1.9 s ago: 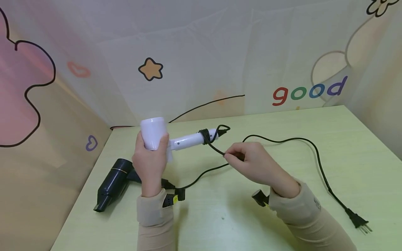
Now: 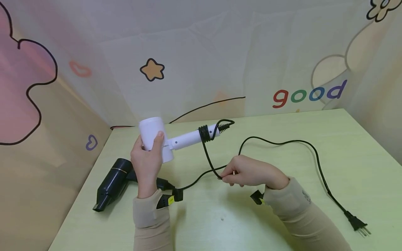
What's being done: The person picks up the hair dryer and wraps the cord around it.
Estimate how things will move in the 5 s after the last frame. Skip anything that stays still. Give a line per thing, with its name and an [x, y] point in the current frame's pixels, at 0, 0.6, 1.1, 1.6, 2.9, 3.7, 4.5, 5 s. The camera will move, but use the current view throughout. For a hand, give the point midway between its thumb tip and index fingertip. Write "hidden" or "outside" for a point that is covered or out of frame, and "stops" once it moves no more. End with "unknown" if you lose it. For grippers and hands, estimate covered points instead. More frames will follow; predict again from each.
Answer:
white hair dryer: [170, 142] [170, 143] [170, 143] [174, 143] [183, 150] [188, 160] [191, 164] [191, 164]
left hand: [161, 132] [160, 132] [161, 132] [165, 132] [175, 135] [185, 142] [189, 144] [189, 144]
right hand: [222, 177] [225, 175] [225, 171] [226, 164] [236, 151] [233, 151] [238, 147] [238, 147]

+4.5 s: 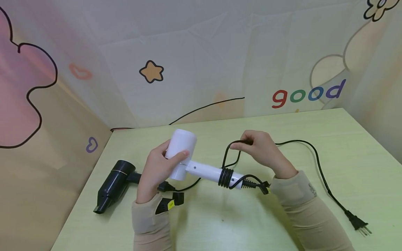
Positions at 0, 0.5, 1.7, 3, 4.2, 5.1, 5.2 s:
white hair dryer: [190, 165] [191, 164] [193, 152] [180, 147] [176, 145] [180, 146] [180, 146]
left hand: [188, 145] [189, 144] [184, 135] [171, 132] [166, 132] [170, 132] [171, 132]
right hand: [237, 147] [237, 147] [232, 150] [220, 163] [212, 170] [214, 164] [214, 164]

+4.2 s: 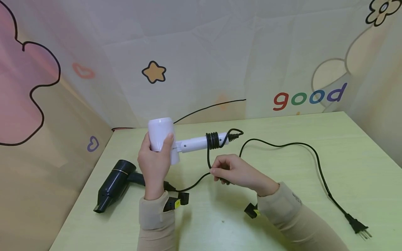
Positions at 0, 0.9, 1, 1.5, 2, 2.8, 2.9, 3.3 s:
white hair dryer: [178, 145] [181, 147] [182, 147] [182, 147] [188, 151] [194, 160] [194, 161] hidden
left hand: [168, 132] [172, 132] [173, 133] [174, 133] [180, 135] [190, 142] [191, 143] unknown
right hand: [213, 171] [215, 165] [215, 165] [214, 158] [221, 150] [220, 152] [221, 153] unknown

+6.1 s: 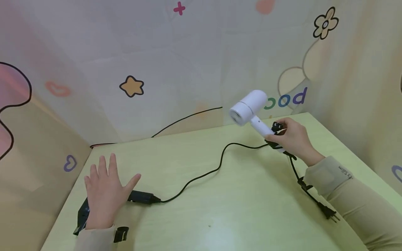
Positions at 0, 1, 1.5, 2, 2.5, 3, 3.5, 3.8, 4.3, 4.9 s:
white hair dryer: [256, 120] [290, 120] [291, 125] stops
black hair dryer: [104, 199] [109, 195] [109, 195] [109, 194] [110, 194] [108, 193] [107, 194] [108, 192] [113, 184] [123, 176]
left hand: [134, 162] [117, 183] [116, 186] [116, 186] [112, 186] [111, 188] [110, 189] [111, 188] [116, 181] [124, 173]
right hand: [268, 130] [296, 130] [296, 134] [295, 136] [297, 133] [295, 130] [274, 131] [260, 135] [240, 141] [223, 151]

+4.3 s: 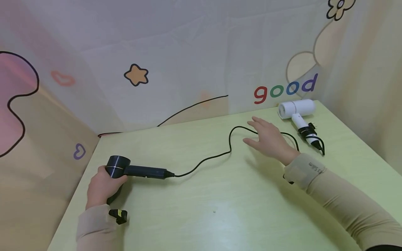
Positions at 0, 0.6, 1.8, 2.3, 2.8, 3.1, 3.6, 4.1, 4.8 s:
black hair dryer: [121, 172] [129, 164] [157, 147] [164, 142] [169, 138] [168, 137] [176, 135] [184, 138] [189, 147]
left hand: [124, 170] [131, 162] [157, 148] [164, 143] [169, 138] [169, 136] [177, 135] [184, 138] [189, 144]
right hand: [245, 131] [228, 141] [224, 143] [218, 148] [214, 145] [211, 144] [213, 158] [211, 162] [219, 156]

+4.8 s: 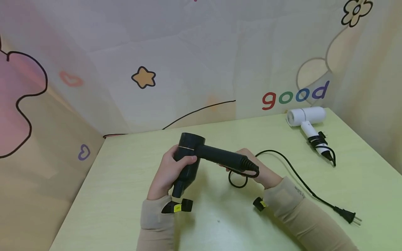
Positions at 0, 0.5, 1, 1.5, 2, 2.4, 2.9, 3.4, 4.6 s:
black hair dryer: [195, 152] [196, 153] [198, 154] [190, 151] [181, 147] [176, 144] stops
left hand: [195, 150] [197, 149] [198, 148] [189, 145] [180, 142] [177, 141] [180, 141] [182, 142] [178, 143]
right hand: [225, 163] [232, 147] [235, 134] [227, 140] [226, 152] [224, 153] [220, 156] [218, 156] [222, 157]

